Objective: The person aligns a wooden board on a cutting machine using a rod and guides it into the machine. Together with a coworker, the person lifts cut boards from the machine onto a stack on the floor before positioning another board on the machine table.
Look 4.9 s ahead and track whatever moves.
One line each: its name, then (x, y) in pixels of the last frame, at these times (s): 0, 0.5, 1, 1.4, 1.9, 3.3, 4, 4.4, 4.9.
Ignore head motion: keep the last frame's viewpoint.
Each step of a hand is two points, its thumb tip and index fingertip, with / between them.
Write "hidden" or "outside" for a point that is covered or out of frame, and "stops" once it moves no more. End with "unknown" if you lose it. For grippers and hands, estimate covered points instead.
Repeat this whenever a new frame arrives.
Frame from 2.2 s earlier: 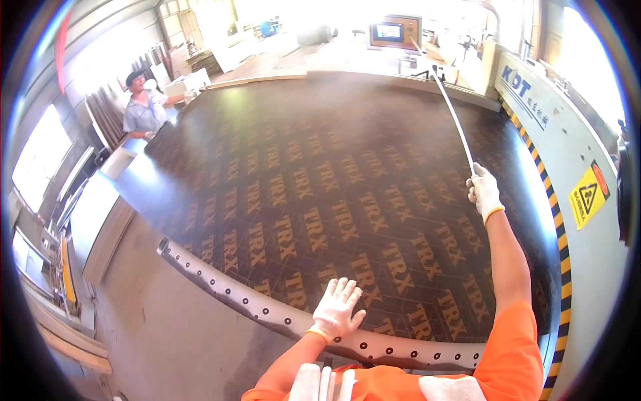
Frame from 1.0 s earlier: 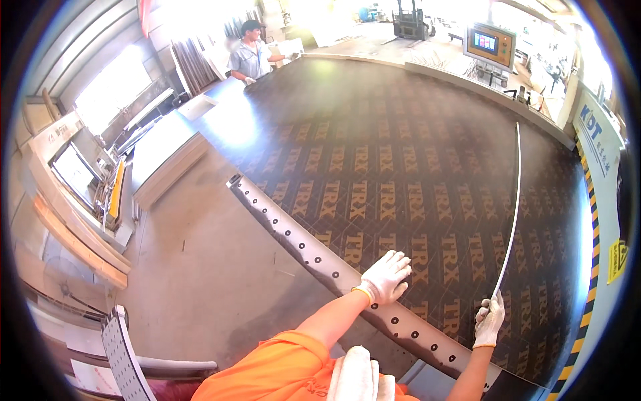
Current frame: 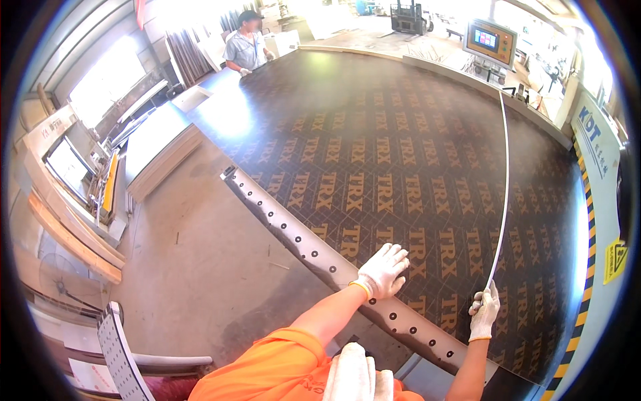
long thin white rod: (507, 190) (518, 207) (528, 222) (533, 224) (525, 225) (527, 127) (528, 121) (561, 142) hidden
large dark TRX plywood board: (389, 155) (389, 161) (427, 174) (448, 181) (467, 208) (427, 162) (427, 161) (451, 177) (451, 177)
left hand: (402, 279)/(406, 260) (401, 275)/(405, 256) (406, 291)/(412, 267) (420, 317)/(435, 286) (417, 312)/(432, 282) (424, 317)/(435, 286) (424, 318)/(435, 286) unknown
right hand: (487, 290)/(491, 279) (479, 335)/(481, 328) (481, 334)/(479, 331) (482, 337)/(480, 333) (480, 332)/(476, 327) (527, 179)/(528, 169) (529, 174)/(529, 163) (564, 187)/(563, 179) unknown

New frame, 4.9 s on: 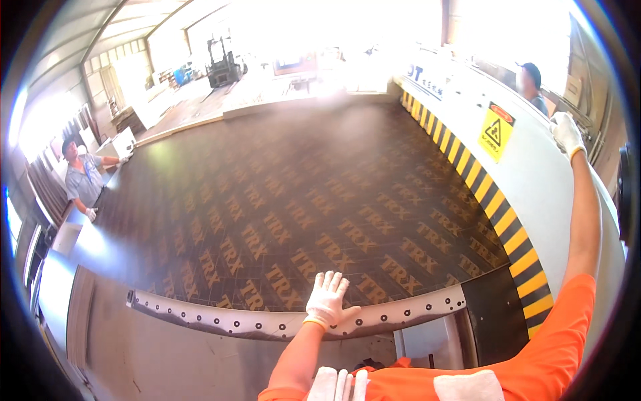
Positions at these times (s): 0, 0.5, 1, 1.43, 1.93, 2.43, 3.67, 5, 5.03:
left hand: (360, 307)/(348, 279) (348, 308)/(335, 286) (306, 311)/(290, 293) (306, 314)/(292, 298) outside outside outside (143, 392)/(149, 392) (142, 388)/(147, 388)
right hand: (556, 126)/(556, 126) (596, 174)/(596, 173) (591, 170)/(596, 151) (405, 283)/(409, 271) (373, 282)/(383, 265) (252, 291)/(270, 279) (186, 365)/(193, 362) (219, 393)/(221, 398) (223, 396)/(224, 400)

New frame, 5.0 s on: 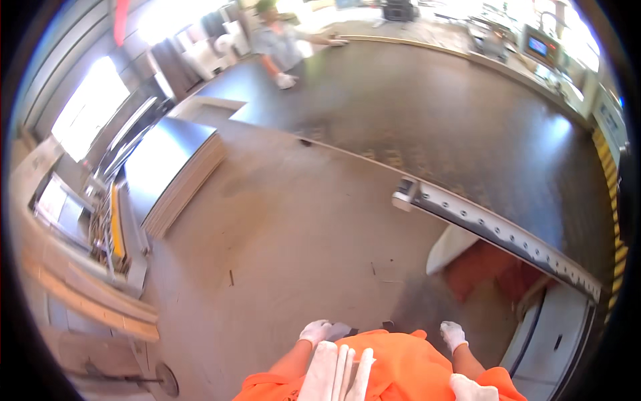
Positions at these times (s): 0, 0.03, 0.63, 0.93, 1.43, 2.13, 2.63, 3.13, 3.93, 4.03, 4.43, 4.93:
large dark TRX plywood board: (441, 120) (441, 120) (441, 120) (464, 132) (476, 134) (483, 129) (484, 128) (499, 139) (542, 177) (543, 174) (551, 174) (561, 183)
left hand: (326, 324)/(326, 323) (331, 319)/(330, 317) (372, 205)/(370, 206) (363, 166)/(367, 173) (363, 164)/(364, 167) (362, 170)/(361, 175) (358, 170)/(360, 175) (355, 162)/(356, 167) (380, 161)/(382, 172) (387, 164)/(388, 175) (416, 179)/(414, 190) (435, 166)/(432, 176)
right hand: (443, 326)/(442, 331) (446, 329)/(444, 335) (464, 363)/(462, 365) (506, 324)/(503, 326) (523, 314)/(520, 318) (547, 286)/(535, 292) (545, 256)/(542, 256) (537, 261)/(534, 263) (541, 265)/(536, 274) (541, 264)/(535, 274) (540, 272)/(535, 276) (534, 277)/(526, 282)

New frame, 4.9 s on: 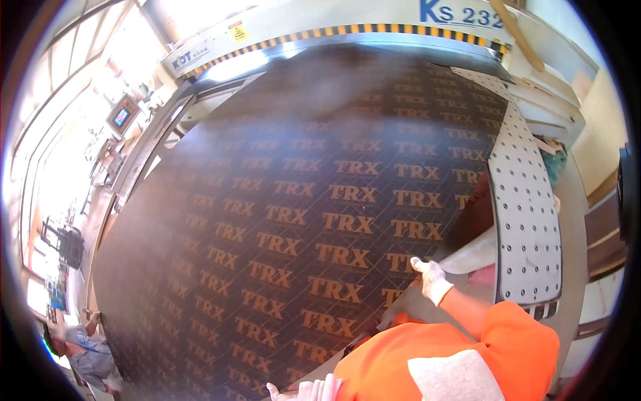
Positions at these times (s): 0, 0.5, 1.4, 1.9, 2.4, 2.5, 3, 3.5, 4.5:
large dark TRX plywood board: (285, 200) (322, 187) (424, 161) (436, 139) (420, 120) (425, 120) (486, 139) (457, 139) (351, 127)
left hand: (285, 376)/(295, 377) (287, 336)/(291, 330) (345, 303)/(352, 300) (438, 307)/(434, 308) (489, 268)/(483, 269) (498, 262)/(492, 264) (515, 263)/(510, 268) (459, 279)/(454, 280) (275, 292)/(274, 293)
right hand: (413, 258)/(413, 261) (399, 275)/(401, 283) (545, 193)/(547, 188) (553, 173)/(553, 181) (554, 199)/(551, 205) (553, 206)/(549, 211) (527, 259)/(522, 261) (515, 204)/(505, 207) (475, 191)/(465, 194)

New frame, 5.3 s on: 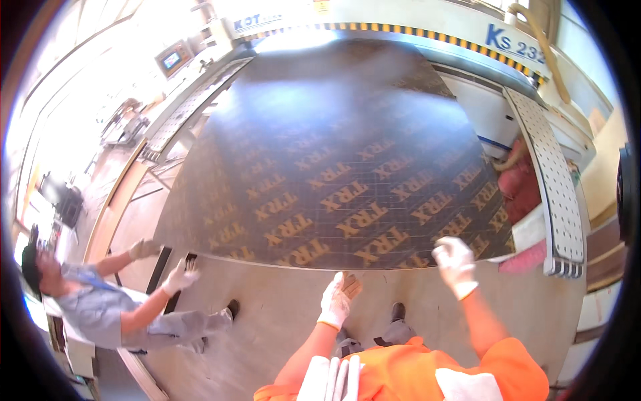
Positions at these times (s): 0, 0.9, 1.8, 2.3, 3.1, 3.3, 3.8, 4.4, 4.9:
long thin white rod: hidden hidden hidden hidden hidden hidden hidden (286, 32) (272, 32)
large dark TRX plywood board: (340, 150) (276, 160) (262, 130) (261, 134) (273, 103) (274, 100) (264, 105) (256, 122) (253, 121)
left hand: (337, 273)/(346, 272) (269, 279)/(257, 297) (323, 111)/(305, 109) (309, 96)/(293, 96) (358, 71)/(342, 69) (356, 72)/(341, 69) (353, 77)/(337, 74) stops
right hand: (439, 250)/(441, 243) (412, 222)/(408, 224) (413, 124)/(413, 127) (378, 73)/(378, 74) (361, 13)/(360, 11) outside outside (319, 38)/(312, 37) (310, 40)/(303, 40)

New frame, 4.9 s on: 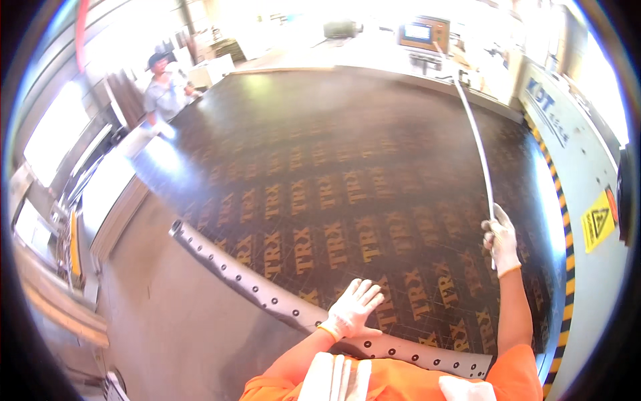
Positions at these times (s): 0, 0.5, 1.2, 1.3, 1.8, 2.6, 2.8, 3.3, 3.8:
long thin white rod: (475, 130) (474, 124) (465, 108) (475, 111) hidden hidden hidden hidden hidden
large dark TRX plywood board: (356, 178) (359, 180) (357, 180) (357, 180) (382, 177) stops
right hand: (492, 222)/(494, 206) (486, 189)/(487, 176) (476, 165)/(476, 154) (488, 174)/(488, 163) unknown

